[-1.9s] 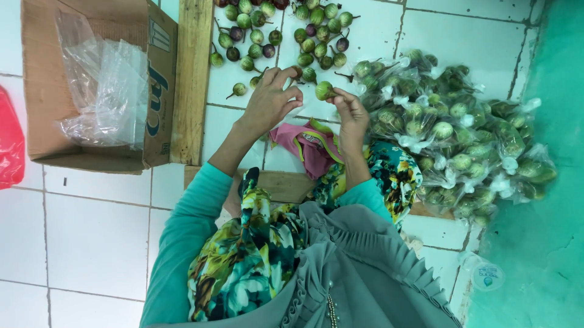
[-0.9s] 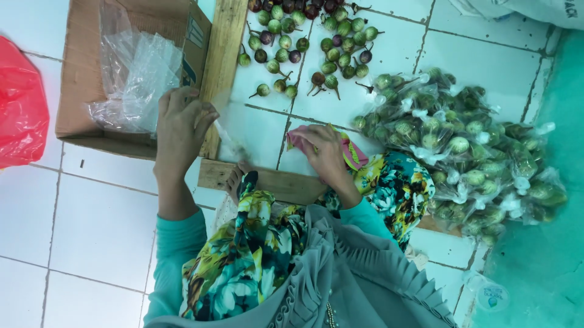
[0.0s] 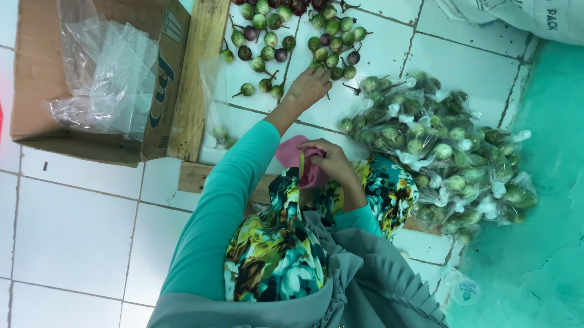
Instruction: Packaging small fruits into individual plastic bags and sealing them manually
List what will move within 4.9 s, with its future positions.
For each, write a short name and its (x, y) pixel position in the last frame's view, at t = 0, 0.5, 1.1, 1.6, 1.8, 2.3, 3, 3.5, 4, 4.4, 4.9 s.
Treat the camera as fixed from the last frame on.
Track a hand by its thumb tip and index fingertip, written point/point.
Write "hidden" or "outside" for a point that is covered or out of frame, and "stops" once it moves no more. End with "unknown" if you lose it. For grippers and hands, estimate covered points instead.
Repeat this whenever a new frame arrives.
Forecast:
pink cloth: (301, 159) (313, 152) (310, 150) (298, 149) (311, 150) (305, 148) (305, 156) (301, 154) (304, 154) (305, 153) (292, 152)
small round green fruit: (319, 85) (317, 83) (310, 148) (307, 156) (306, 158) (306, 143) (306, 158) (304, 153) (303, 149) (287, 137) (228, 58)
left hand: (315, 90)/(327, 82) (316, 92)/(319, 76) (309, 150)/(311, 148) (301, 154)/(302, 149) (305, 162)/(305, 155) (311, 148)/(305, 142) (307, 149)/(305, 143) (303, 140)/(300, 141) (306, 153)/(298, 119) (293, 141)/(281, 104) (229, 69)/(217, 58)
right hand: (312, 159)/(299, 145) (324, 149)/(322, 126) (316, 136)/(317, 137) (303, 140)/(298, 135) (324, 130)/(321, 127) (327, 131)/(332, 114) (329, 131)/(332, 116) (321, 131)/(325, 114) (323, 131)/(323, 119) (294, 130)/(291, 126) (241, 51)/(238, 46)

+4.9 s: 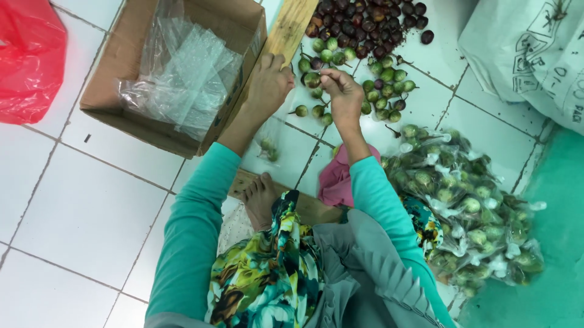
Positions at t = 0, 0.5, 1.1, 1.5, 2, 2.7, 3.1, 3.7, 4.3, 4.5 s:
small clear plastic bag: (272, 132) (271, 125) (277, 119) (275, 111) (303, 109) (341, 103) (333, 117) (365, 104) (468, 143) (452, 84)
small round green fruit: (312, 80) (299, 76) hidden hidden hidden hidden hidden hidden hidden hidden
left hand: (295, 88)/(288, 77) (299, 101)/(292, 94) (299, 104)/(292, 97) (277, 94)/(276, 92) (284, 134)/(293, 84) (309, 148)/(324, 128) (317, 156)/(331, 127) (353, 153)/(364, 112) (442, 177)/(451, 169) (442, 135)/(441, 143)
right hand: (324, 77)/(321, 72) (308, 65)/(305, 61) (299, 90)/(299, 84) (291, 102)/(295, 107) (302, 104)/(301, 100) (361, 69)/(358, 66) (327, 101)/(324, 96) (368, 100)/(368, 92) outside outside

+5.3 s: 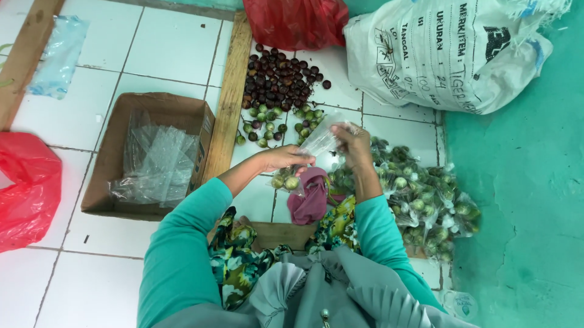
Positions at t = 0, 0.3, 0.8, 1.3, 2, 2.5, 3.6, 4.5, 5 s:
small clear plastic bag: (310, 150) (304, 150) (304, 151) (308, 150) (300, 150) (300, 152) (281, 162) (280, 158) (289, 150)
left hand: (315, 161)/(311, 167) (308, 152)/(306, 162) (306, 151)/(304, 161) (304, 148)/(306, 158) (298, 147)/(299, 158) (303, 149)/(306, 159) (294, 147)/(293, 158) (290, 145)/(294, 154) (292, 141)/(297, 133)
right hand: (331, 128)/(334, 127) (318, 140)/(323, 130) (307, 141)/(307, 136) (339, 113)/(332, 112) (330, 124)/(335, 112) (321, 131)/(324, 134) (304, 147)/(297, 132) (304, 155)/(303, 154) (296, 140)/(294, 140)

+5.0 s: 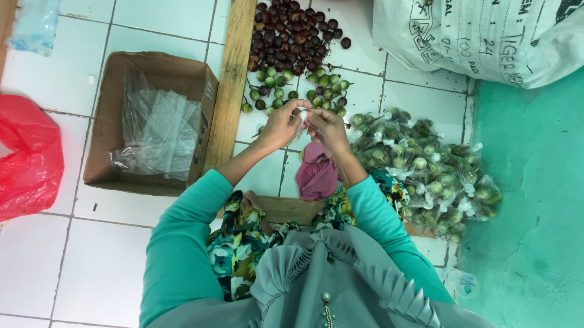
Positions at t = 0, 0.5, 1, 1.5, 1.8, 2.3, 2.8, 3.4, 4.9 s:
pink cloth: (318, 174) (318, 174) (318, 174) (318, 174) (318, 174) (318, 174) (318, 174) (318, 174) (288, 174)
small clear plastic bag: (299, 126) (297, 135) (300, 137) (301, 133) (304, 123) (310, 124) (330, 125) (412, 148) hidden
left hand: (303, 116)/(309, 107) (304, 124)/(298, 118) (299, 119)/(298, 121) (302, 118)/(302, 116) (302, 118)/(305, 114) (301, 113)/(311, 107) (334, 112)/(336, 111) (413, 140)/(412, 141) (283, 159)/(285, 147)
right hand: (307, 114)/(306, 114) (307, 122)/(303, 117) (303, 121)/(305, 113) (304, 123)/(310, 98) (305, 117)/(306, 110) (315, 107)/(317, 103) (338, 115)/(339, 107) (420, 141)/(418, 135) (291, 155)/(285, 148)

